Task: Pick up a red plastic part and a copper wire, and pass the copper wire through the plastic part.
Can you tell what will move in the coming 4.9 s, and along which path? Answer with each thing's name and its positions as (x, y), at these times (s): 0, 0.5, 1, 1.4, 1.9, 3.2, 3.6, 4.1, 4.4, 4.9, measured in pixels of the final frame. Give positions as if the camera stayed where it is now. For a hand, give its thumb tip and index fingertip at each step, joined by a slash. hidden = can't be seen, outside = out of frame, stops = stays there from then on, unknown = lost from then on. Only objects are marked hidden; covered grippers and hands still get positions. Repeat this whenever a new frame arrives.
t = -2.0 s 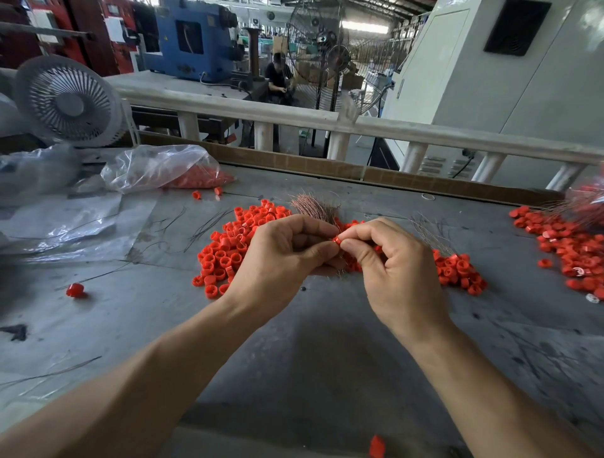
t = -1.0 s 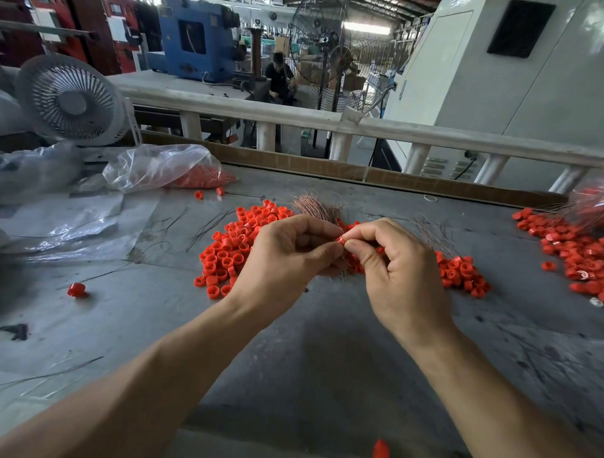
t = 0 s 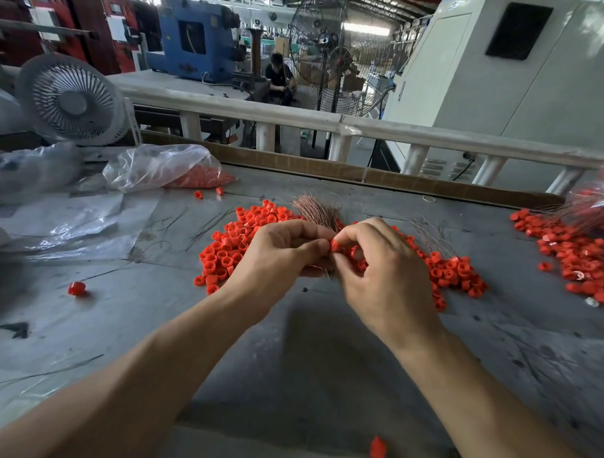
small red plastic plug: hidden hidden hidden hidden hidden hidden (345, 241) (347, 240) (355, 236) (343, 261)
left hand: (325, 247)/(333, 243) (328, 253)/(331, 248) (337, 244)/(340, 249) (330, 249)/(335, 253) (336, 253)/(339, 260) (328, 251)/(338, 251) (328, 256)/(342, 250) (330, 255)/(346, 251) (333, 256)/(340, 249) (300, 227)/(306, 240)
right hand: (337, 252)/(341, 245) (343, 252)/(342, 247) (343, 247)/(342, 240) (341, 252)/(338, 241) (343, 254)/(340, 248) (338, 253)/(340, 243) (349, 244)/(347, 241) (351, 243)/(349, 241) (356, 243)/(356, 240) (346, 271)/(345, 264)

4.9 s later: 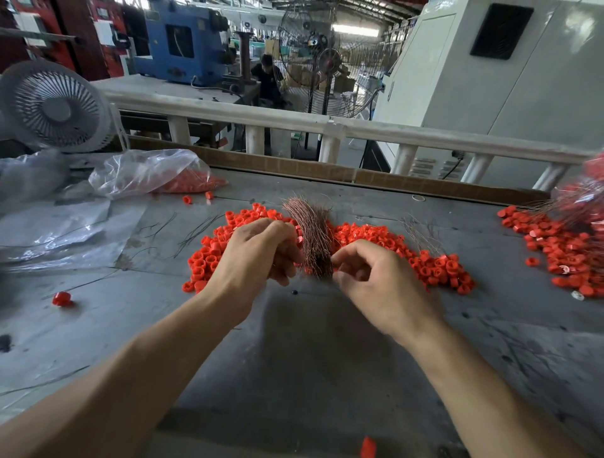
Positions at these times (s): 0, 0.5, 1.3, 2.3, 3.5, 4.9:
red plastic cap: hidden hidden (302, 268) (302, 260) hidden (325, 235)
small red plastic plug: (332, 263) (322, 284) stops
thin copper wire: hidden hidden hidden (323, 235) (324, 231) (336, 232)
left hand: (289, 230)/(295, 243) (309, 244)/(297, 263) (304, 275)/(298, 263) (298, 268)/(307, 254) (315, 235)/(320, 228) (324, 248)/(332, 225)
right hand: (335, 272)/(334, 266) (318, 267)/(328, 272) (328, 255)/(333, 251) (329, 240)/(324, 234) (327, 235)/(315, 220) (344, 235)/(340, 235)

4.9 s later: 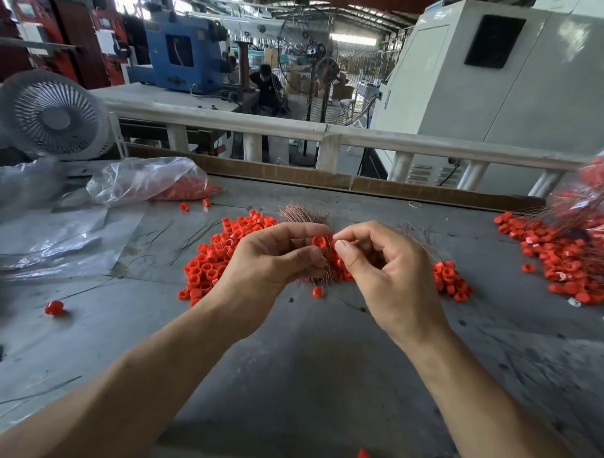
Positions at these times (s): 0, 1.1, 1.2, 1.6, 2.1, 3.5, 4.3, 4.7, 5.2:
small red plastic plug: (318, 292) (318, 292) (318, 292) (318, 292) (318, 292) (332, 243) (326, 245) hidden hidden
thin copper wire: (331, 240) (331, 246) (330, 246) (330, 248) (324, 245) (314, 241) hidden hidden hidden
left hand: (319, 256)/(327, 233) (313, 250)/(326, 237) (311, 250)/(325, 238) (309, 253)/(326, 238) (312, 240)/(325, 231) (306, 239)/(314, 233) (318, 257)/(330, 244) (316, 250)/(325, 250) (310, 248)/(324, 252)
right hand: (340, 243)/(335, 243) (336, 250)/(331, 253) (335, 251)/(330, 254) (334, 250)/(330, 252) (343, 251)/(326, 226) (338, 245)/(340, 246) (328, 251)/(329, 248) (324, 257)/(327, 242) (329, 246)/(336, 248)

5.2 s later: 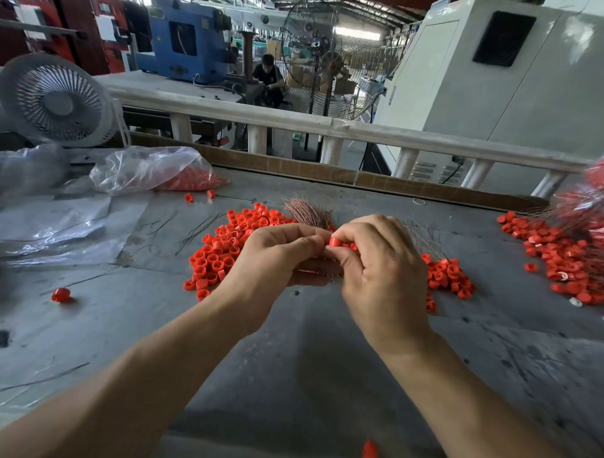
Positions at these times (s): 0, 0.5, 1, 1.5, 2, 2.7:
red plastic cap: (334, 242) (315, 244) (323, 250) (326, 255) (333, 260) hidden
thin copper wire: hidden hidden (310, 243) (289, 229) (278, 223) (431, 239)
left hand: (319, 241)/(333, 246) (319, 223)/(342, 250) (303, 216)/(308, 224) (266, 202)/(282, 214) (248, 196)/(264, 207) (292, 231)/(303, 237)
right hand: (338, 240)/(344, 242) (319, 240)/(321, 236) (317, 254)/(317, 240) (327, 258)/(320, 248) (334, 263)/(328, 255) (455, 255)/(452, 249)

